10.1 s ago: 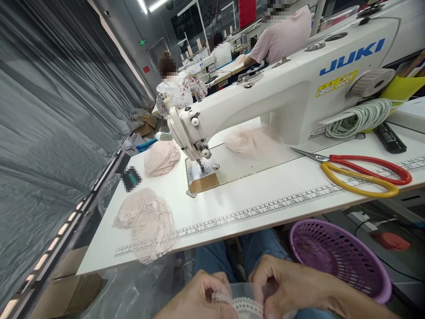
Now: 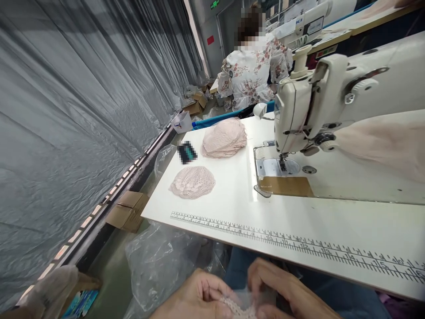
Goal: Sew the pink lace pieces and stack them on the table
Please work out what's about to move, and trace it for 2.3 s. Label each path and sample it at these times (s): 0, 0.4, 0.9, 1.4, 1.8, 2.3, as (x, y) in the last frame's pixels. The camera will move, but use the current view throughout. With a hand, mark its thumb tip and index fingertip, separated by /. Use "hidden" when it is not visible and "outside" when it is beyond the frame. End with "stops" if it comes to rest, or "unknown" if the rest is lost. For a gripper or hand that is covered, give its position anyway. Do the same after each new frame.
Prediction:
pink lace piece with sheer mesh: (242, 307) (241, 311) outside outside outside outside
left hand: (234, 315)/(240, 311) (228, 302)/(226, 312) outside outside outside outside

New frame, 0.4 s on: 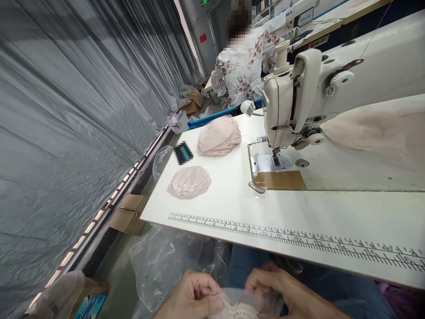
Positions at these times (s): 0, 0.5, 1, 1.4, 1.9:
pink lace piece with sheer mesh: (239, 307) outside outside outside outside
left hand: (224, 299)/(225, 309) outside outside outside outside
right hand: outside/(252, 305) outside outside outside outside

